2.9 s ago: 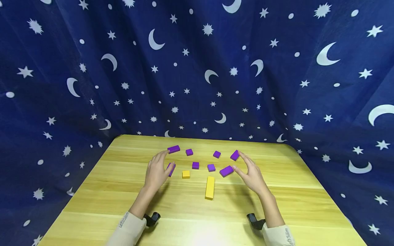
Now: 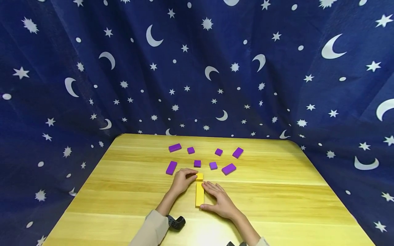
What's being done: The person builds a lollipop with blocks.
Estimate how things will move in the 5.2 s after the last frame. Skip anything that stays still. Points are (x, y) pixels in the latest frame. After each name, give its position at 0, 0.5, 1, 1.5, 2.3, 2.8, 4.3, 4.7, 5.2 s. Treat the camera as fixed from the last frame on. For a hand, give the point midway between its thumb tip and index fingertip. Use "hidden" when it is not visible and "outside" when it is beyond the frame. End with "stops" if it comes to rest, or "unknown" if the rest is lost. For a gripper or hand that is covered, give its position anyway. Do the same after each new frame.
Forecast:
purple rectangular block: (171, 167) (171, 167) (171, 167) (171, 167) (171, 167) (171, 167) (172, 167) (171, 167) (184, 173)
left hand: (201, 176) (202, 179) (203, 178) (202, 178) (201, 176) (201, 178) (183, 165) (174, 170) (185, 176)

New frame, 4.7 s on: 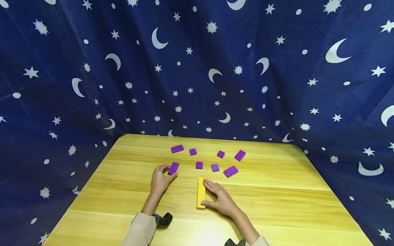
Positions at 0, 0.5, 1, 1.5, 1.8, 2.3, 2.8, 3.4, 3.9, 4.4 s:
purple rectangular block: (174, 168) (186, 174) (188, 175) (201, 174) stops
left hand: (176, 171) (187, 177) (189, 178) (202, 175) (202, 175) (202, 175) (201, 173) (201, 164) (201, 167) (202, 167)

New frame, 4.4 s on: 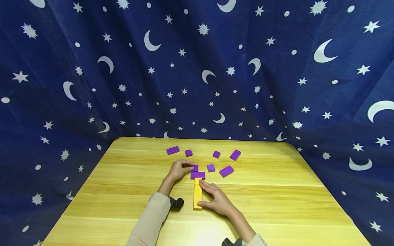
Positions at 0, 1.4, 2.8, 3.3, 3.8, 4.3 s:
small purple square block: (188, 152) (189, 153) (203, 167) stops
left hand: (197, 168) (191, 152) (205, 167) stops

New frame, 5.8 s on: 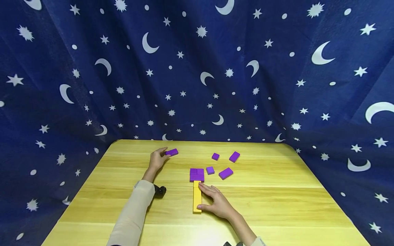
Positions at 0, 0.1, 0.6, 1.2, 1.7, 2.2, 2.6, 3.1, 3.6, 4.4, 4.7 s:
purple rectangular block: (172, 152) (172, 153) (177, 156) (180, 168) (181, 168) (180, 168) (181, 169) (181, 172) (182, 171) (187, 170) (187, 170)
left hand: (171, 153) (171, 154) (175, 158) (180, 172) (185, 164) (185, 170) (186, 171) (187, 173) (185, 172) (189, 171) (189, 170)

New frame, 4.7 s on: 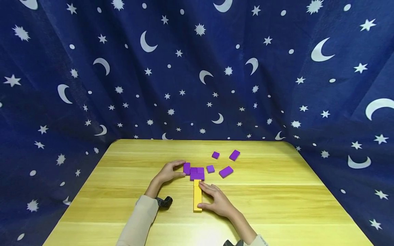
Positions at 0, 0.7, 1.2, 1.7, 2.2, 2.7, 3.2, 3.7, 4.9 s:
small purple square block: (211, 169) (211, 169) (211, 169) (211, 169) (211, 169) (211, 169) (211, 169) (210, 169) (196, 162)
right hand: (202, 197) (203, 198) (202, 198) (202, 197) (203, 195) (208, 185) (216, 166) (214, 169) (200, 163)

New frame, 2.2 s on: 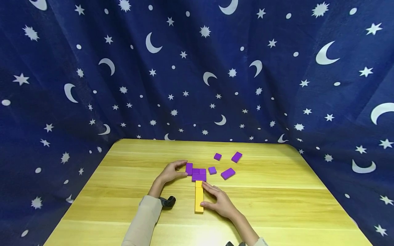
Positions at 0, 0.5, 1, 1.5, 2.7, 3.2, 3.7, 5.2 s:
small purple square block: (212, 170) (212, 170) (212, 170) (212, 170) (199, 163) (197, 164) stops
right hand: (206, 196) (211, 187) (219, 167) (217, 170) (202, 164) stops

